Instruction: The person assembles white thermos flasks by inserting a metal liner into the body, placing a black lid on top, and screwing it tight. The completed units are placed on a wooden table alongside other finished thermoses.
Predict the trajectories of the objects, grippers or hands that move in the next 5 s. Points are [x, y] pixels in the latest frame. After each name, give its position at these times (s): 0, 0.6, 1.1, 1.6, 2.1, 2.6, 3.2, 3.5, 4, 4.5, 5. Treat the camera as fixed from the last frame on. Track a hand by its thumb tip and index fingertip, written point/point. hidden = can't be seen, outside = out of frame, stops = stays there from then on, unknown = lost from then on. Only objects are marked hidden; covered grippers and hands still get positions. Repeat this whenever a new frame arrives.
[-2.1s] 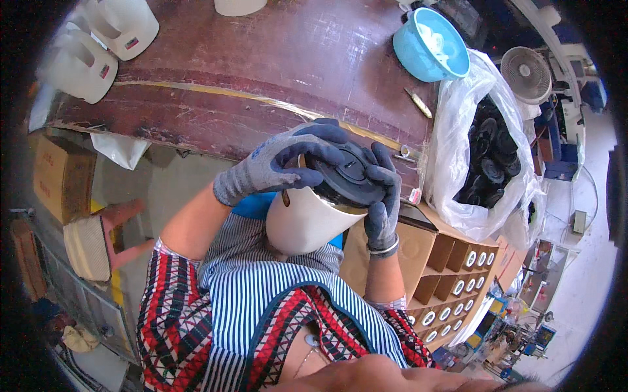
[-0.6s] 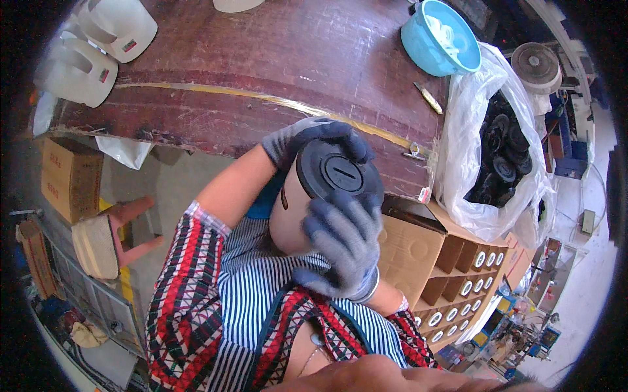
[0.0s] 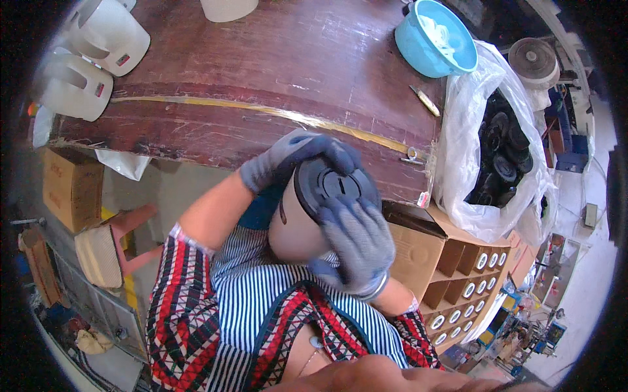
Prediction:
white thermos jug: [304, 220] [302, 222] [305, 223] [295, 211] [304, 211] [305, 216] [309, 214] [306, 211] [312, 223] [292, 269] [287, 297]
black round base cap: [338, 189] [334, 192] [328, 190] [321, 186] [331, 192] [334, 196] [334, 195] [338, 192] [327, 195] [349, 241] [354, 281]
small metal T-shaped key: [411, 156] [411, 156] [411, 156] [411, 156] [411, 156] [411, 156] [411, 156] [411, 156] [392, 184] [353, 238] [350, 298]
left hand: [328, 144]/[348, 163] [297, 154]/[327, 153] [297, 149]/[322, 144] [315, 150]/[338, 141] [291, 161]/[314, 151] [292, 177]/[318, 163] [311, 199]/[335, 160] [316, 194]/[336, 159] [311, 137]/[344, 158] [334, 174]/[364, 187] [329, 213]/[337, 200]
right hand: [308, 265]/[325, 218] [323, 267]/[332, 226] [332, 267]/[339, 227] [322, 304]/[288, 254] [363, 284]/[334, 228] [350, 279]/[329, 240] [353, 273]/[320, 253] [333, 276]/[299, 241] [373, 205]/[387, 176] [369, 248]/[363, 223] [366, 301]/[361, 285]

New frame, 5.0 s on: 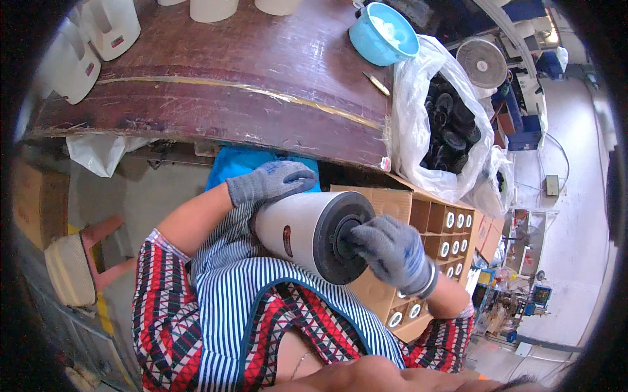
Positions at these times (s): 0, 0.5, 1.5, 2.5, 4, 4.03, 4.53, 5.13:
white thermos jug: [299, 230] [310, 226] [110, 32] [106, 26] stops
black round base cap: [344, 237] [370, 228] hidden hidden hidden hidden hidden hidden
white thermos jug: [213, 10] [213, 10] [213, 10] [300, 45] [291, 295] [287, 299] [298, 260] [256, 263]
beige thermos lid: hidden hidden outside [289, 56] [382, 210] [369, 221] [374, 189] [338, 233]
small metal T-shaped key: [350, 240] hidden hidden hidden [371, 122] stops
left hand: [308, 183]/[312, 173] [261, 213]/[260, 193] outside [309, 78]/[280, 2] [324, 218]/[319, 181] [324, 231]/[322, 190] [317, 206]/[304, 174] [306, 172]/[316, 175]
right hand: [364, 246]/[357, 226] [376, 228]/[376, 223] [359, 124]/[365, 116] [306, 72]/[308, 2] [371, 331]/[369, 313] [363, 331]/[358, 319] [368, 281]/[380, 232] [340, 302]/[317, 308]

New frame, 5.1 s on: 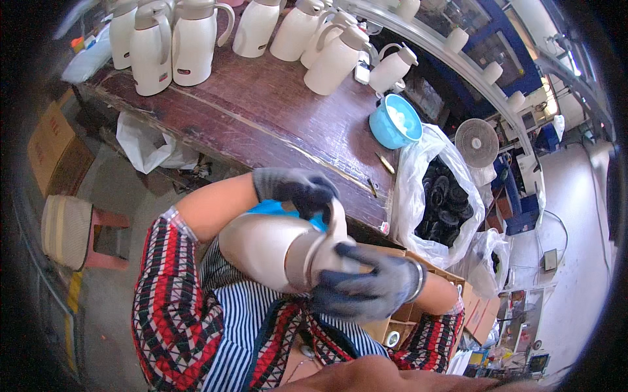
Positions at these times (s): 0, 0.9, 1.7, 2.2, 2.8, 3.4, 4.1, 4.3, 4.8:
white thermos jug: [278, 252] [288, 215] [298, 207] [286, 219] [287, 217] [299, 213] [292, 226] [302, 242] [334, 216]
beige thermos lid: [339, 265] [353, 210] [362, 199] [355, 205] [362, 204] [362, 192] [362, 212] [362, 237] [366, 154]
left hand: [326, 198]/[330, 208] [307, 173]/[307, 165] [312, 182]/[305, 170] [303, 184]/[297, 176] [302, 185]/[297, 177] [309, 189]/[301, 175] [312, 198]/[306, 183] [320, 214]/[315, 197] [331, 152]/[339, 135]
right hand: [339, 303]/[320, 300] [355, 251]/[357, 188] [358, 237]/[359, 178] [386, 239]/[367, 205] [355, 246]/[366, 180] [361, 220]/[385, 169] [353, 267]/[346, 252] [350, 260]/[335, 213] [320, 239]/[346, 198]

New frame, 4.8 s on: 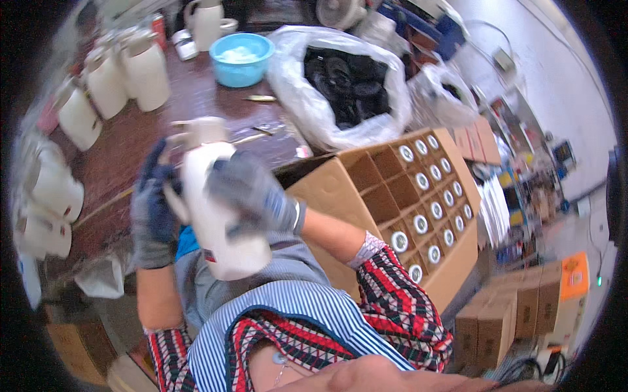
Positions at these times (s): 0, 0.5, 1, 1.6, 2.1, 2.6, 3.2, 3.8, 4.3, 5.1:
white thermos jug: [222, 208] [254, 223] [233, 205] [239, 188] [239, 188] [239, 188] [226, 193] [234, 206] [239, 200] [247, 199]
beige thermos lid: [204, 127] [230, 209] [252, 261] [252, 248] [253, 232] hidden hidden hidden hidden hidden
shiny silver liner: [398, 241] [398, 241] [401, 241] [434, 192] [258, 86] [238, 130] [241, 171] [249, 186] [251, 188] [255, 188]
left hand: [170, 163]/[171, 138] [199, 215]/[180, 181] [199, 188]/[196, 185] [319, 210]/[331, 185] [210, 79]/[242, 65] [239, 126]/[226, 104] [214, 168]/[235, 156] [224, 182]/[235, 168] [224, 185]/[235, 171] [224, 188]/[240, 176]
right hand: [234, 234]/[217, 183] [260, 189]/[245, 170] [399, 244]/[403, 220] [458, 204]/[447, 170] [281, 160]/[290, 111] [249, 114]/[233, 80] [266, 184]/[230, 158] [267, 197]/[233, 181] [275, 194]/[237, 184] [282, 199]/[247, 200]

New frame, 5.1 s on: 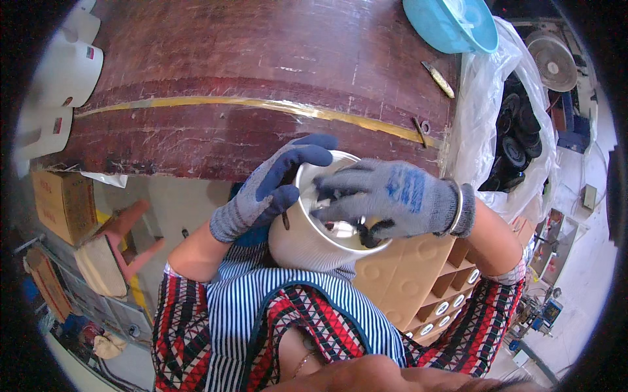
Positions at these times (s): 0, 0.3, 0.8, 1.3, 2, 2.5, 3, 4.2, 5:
white thermos jug: [319, 227] [327, 232] [341, 243] [348, 247] [329, 263] [329, 263] [330, 260] [332, 255] [324, 244]
shiny silver liner: [339, 216] [340, 219] [368, 231] [372, 244] [361, 244] hidden hidden hidden hidden
black round base cap: hidden hidden hidden hidden [423, 114] [461, 187] [387, 200] [381, 211] [356, 211]
left hand: [294, 195]/[328, 157] [299, 199]/[330, 159] [305, 168]/[319, 134] [331, 226]/[343, 198] [411, 87]/[445, 55] [395, 236]/[476, 238] [355, 224]/[405, 172] [349, 244]/[374, 219] [331, 206]/[350, 187]
right hand: [360, 241]/[316, 217] [353, 237]/[319, 226] [347, 230]/[323, 223] [488, 183]/[502, 173] [440, 174]/[443, 138] [425, 177]/[437, 109] [432, 207]/[412, 149] [391, 249]/[386, 211] [375, 276]/[363, 222]

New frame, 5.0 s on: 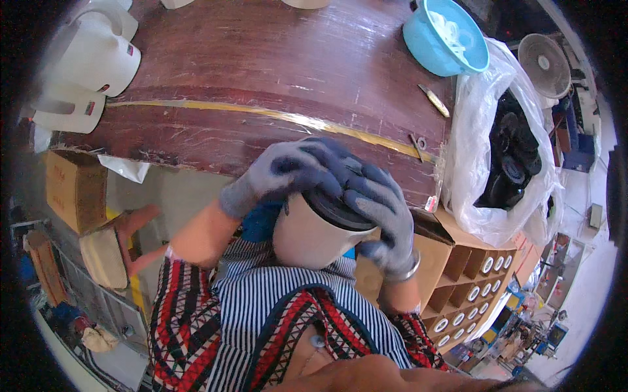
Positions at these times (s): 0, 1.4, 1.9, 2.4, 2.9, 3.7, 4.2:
white thermos jug: [312, 230] [312, 223] [307, 223] [316, 231] [311, 233] [321, 221] [325, 230]
black round base cap: [339, 199] [340, 189] [342, 190] [342, 192] [339, 189] [348, 189] [352, 186]
left hand: [317, 193]/[335, 180] [294, 146]/[314, 135] [296, 155]/[312, 146] [308, 149]/[334, 151] [304, 131]/[332, 149] [367, 163]/[378, 167] [328, 152]/[351, 154]
right hand: [353, 256]/[345, 209] [331, 262]/[340, 226] [313, 277]/[311, 238] [330, 255]/[343, 206] [340, 282]/[330, 219] [297, 301]/[239, 240] [368, 307]/[319, 245]

